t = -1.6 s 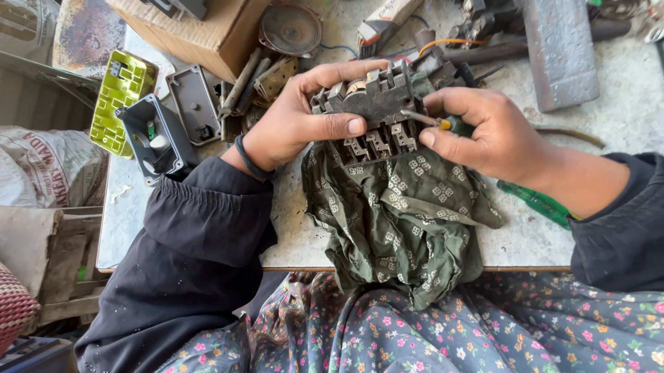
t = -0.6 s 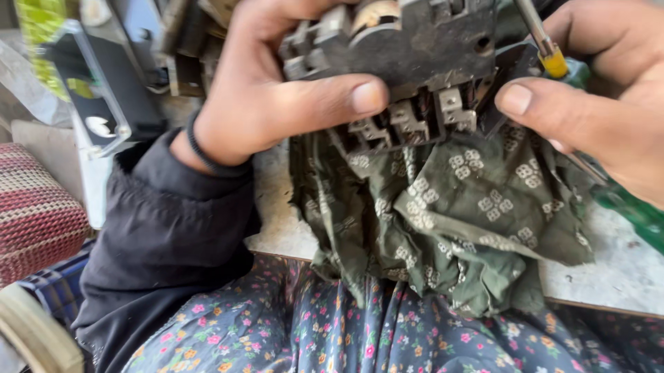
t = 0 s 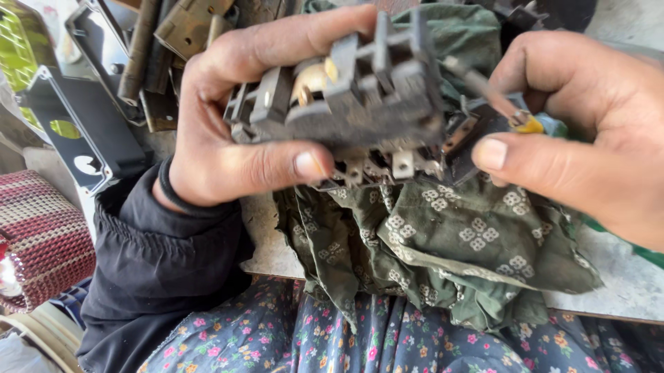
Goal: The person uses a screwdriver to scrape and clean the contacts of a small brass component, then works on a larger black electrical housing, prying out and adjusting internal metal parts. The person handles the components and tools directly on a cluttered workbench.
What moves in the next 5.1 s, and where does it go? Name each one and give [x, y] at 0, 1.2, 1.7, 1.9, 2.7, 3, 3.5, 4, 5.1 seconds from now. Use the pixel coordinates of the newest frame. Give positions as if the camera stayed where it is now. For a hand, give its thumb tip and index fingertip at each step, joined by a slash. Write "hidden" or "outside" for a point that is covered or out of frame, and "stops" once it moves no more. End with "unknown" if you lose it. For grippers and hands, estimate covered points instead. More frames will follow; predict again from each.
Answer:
black electrical housing with metal contacts: [348, 109] [317, 74] [327, 126] [330, 120] [314, 161] [311, 174] [301, 151] [287, 130] [298, 132]
green screwdriver with yellow collar: [527, 126] [619, 132] [502, 179] [523, 160] [512, 187] [507, 209] [490, 176] [458, 153] [436, 139]
flat black cover plate: [358, 122] [308, 28] [334, 83] [323, 76] [313, 120] [311, 146] [299, 123] [323, 110] [343, 127]
left hand: [326, 168]/[335, 40] [273, 63]/outside [289, 103]/[326, 22] [280, 114]/[319, 14] [248, 144]/[327, 23] [231, 127]/[340, 55] [234, 143]/[304, 6] [283, 149]/[293, 28] [315, 167]/[327, 59]
right hand: [484, 153]/[491, 127] [520, 82]/[530, 48] [440, 168]/[448, 137] [453, 152]/[453, 109] [445, 189]/[450, 147] [442, 208]/[447, 179] [467, 186]/[486, 105] [496, 172]/[458, 141] [468, 163]/[445, 128]

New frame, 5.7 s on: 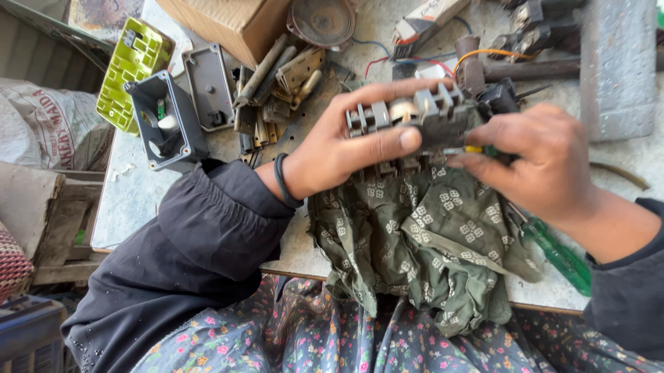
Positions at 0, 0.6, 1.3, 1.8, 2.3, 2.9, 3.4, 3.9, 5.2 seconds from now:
black electrical housing with metal contacts: [407, 122] [399, 122] [404, 127] [431, 133] [423, 120] [410, 92] [400, 92] [381, 96] [375, 115]
green screwdriver with yellow collar: [474, 149] [482, 152] [483, 141] [506, 121] [526, 138] outside [511, 95] [604, 44] hidden
flat black cover plate: [436, 133] [426, 126] [409, 115] [447, 144] [473, 151] [603, 79] [496, 129] [537, 70] hidden
left hand: [415, 143]/[433, 90] [413, 146]/[427, 83] [374, 85]/[429, 76] [416, 201]/[438, 57] [417, 188]/[434, 43] [409, 150]/[409, 12] [399, 120]/[397, 18] [365, 99]/[374, 24] unknown
right hand: [448, 160]/[472, 143] [479, 157]/[497, 139] [474, 155]/[479, 156] [476, 143]/[487, 94] [490, 157]/[529, 112] [606, 65]/[623, 49] [493, 136]/[505, 81] [562, 94]/[586, 52] unknown

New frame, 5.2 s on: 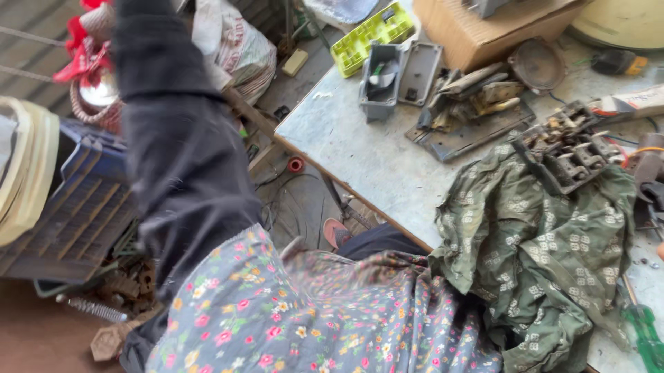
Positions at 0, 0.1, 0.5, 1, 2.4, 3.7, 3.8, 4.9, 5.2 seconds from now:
black electrical housing with metal contacts: [562, 150] [562, 150] [562, 150] [605, 150] outside outside outside outside outside
green screwdriver with yellow collar: hidden hidden outside [608, 220] [573, 264] [611, 222] [625, 231] [651, 214] [649, 223]

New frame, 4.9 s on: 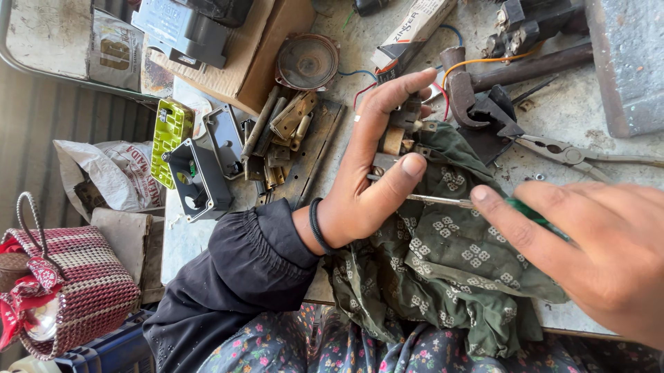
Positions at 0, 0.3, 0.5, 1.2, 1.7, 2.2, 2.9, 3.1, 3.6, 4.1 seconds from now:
black electrical housing with metal contacts: [399, 140] [402, 141] [399, 140] [401, 140] [401, 141] [398, 141] [400, 137] [393, 139] [377, 151] [397, 133]
green screwdriver with yellow collar: [479, 205] [490, 209] [485, 199] [501, 201] [501, 208] [516, 184] [454, 192] [448, 198] [450, 202] [472, 223]
left hand: [422, 166]/[418, 88] [427, 168]/[419, 88] [424, 166]/[416, 87] [430, 172]/[418, 85] [430, 176]/[418, 87] [428, 183]/[412, 87] [424, 170]/[413, 76] [422, 170]/[408, 79] [408, 177]/[391, 85] [408, 160]/[401, 76]
right hand: [531, 253]/[482, 193] [526, 239]/[495, 192] [538, 238]/[489, 187] [520, 227]/[523, 178] [514, 235]/[519, 191] [515, 202]/[514, 179] [429, 194]/[423, 173] [427, 194]/[423, 171] [433, 197]/[417, 170] [452, 225]/[438, 199]

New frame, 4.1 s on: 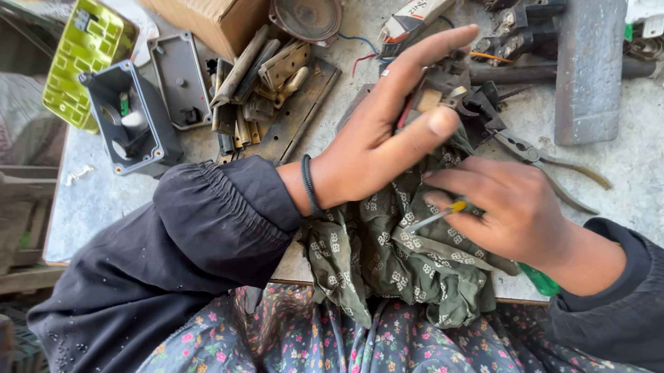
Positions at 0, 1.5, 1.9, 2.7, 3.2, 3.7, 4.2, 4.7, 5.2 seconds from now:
black electrical housing with metal contacts: [438, 98] [425, 102] [433, 99] [445, 102] [427, 106] [412, 95] [415, 111] [428, 117] [421, 125]
green screwdriver with yellow collar: [459, 206] [460, 169] [456, 169] [471, 164] [465, 167] [444, 158] [483, 149] [469, 156] [489, 151]
left hand: [450, 124]/[452, 44] [387, 40]/[449, 51] [403, 43]/[459, 50] [452, 115]/[466, 44] [426, 96]/[455, 38] [383, 51]/[419, 28] [372, 36]/[439, 40] [388, 43]/[463, 63] [374, 52]/[456, 72]
right hand: [436, 207]/[434, 180] [463, 201]/[457, 153] [464, 204]/[455, 159] [494, 188]/[479, 146] [481, 198]/[469, 155] [451, 187]/[452, 138] [480, 185]/[484, 133] [482, 196]/[477, 145] [481, 178]/[495, 129]

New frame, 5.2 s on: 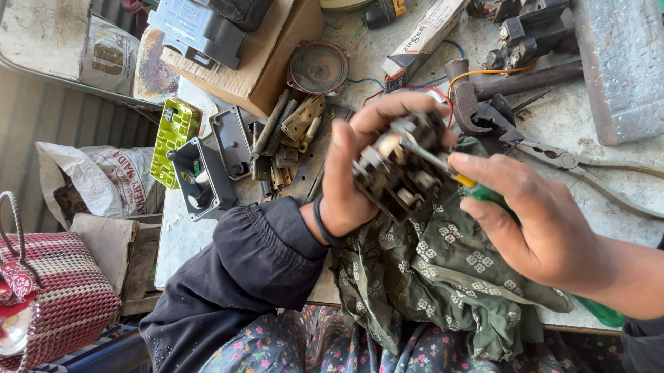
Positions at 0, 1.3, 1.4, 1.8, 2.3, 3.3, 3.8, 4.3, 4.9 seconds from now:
black electrical housing with metal contacts: [403, 164] [412, 166] [417, 167] [435, 172] [416, 142] [361, 114] stops
green screwdriver with yellow collar: [466, 181] [514, 167] [538, 187] [501, 192] [576, 114] [512, 152] [518, 150] [506, 136] [496, 149]
small brass contact component: hidden hidden hidden hidden [483, 131] [469, 171] [472, 170] [460, 152] [466, 154]
left hand: [330, 122]/[420, 114] [342, 111]/[434, 113] [360, 131]/[443, 119] [403, 198]/[466, 131] [393, 125]/[432, 82] [450, 185]/[447, 169] [439, 174]/[455, 153] [433, 155]/[439, 149] [442, 171]/[453, 136]
right hand: [468, 207]/[463, 162] [505, 187]/[517, 153] [504, 184]/[527, 158] [475, 180]/[483, 157] [518, 148]/[527, 132] [495, 192]/[486, 158] [498, 190]/[493, 166] [498, 169]/[497, 142] [500, 174]/[497, 146]

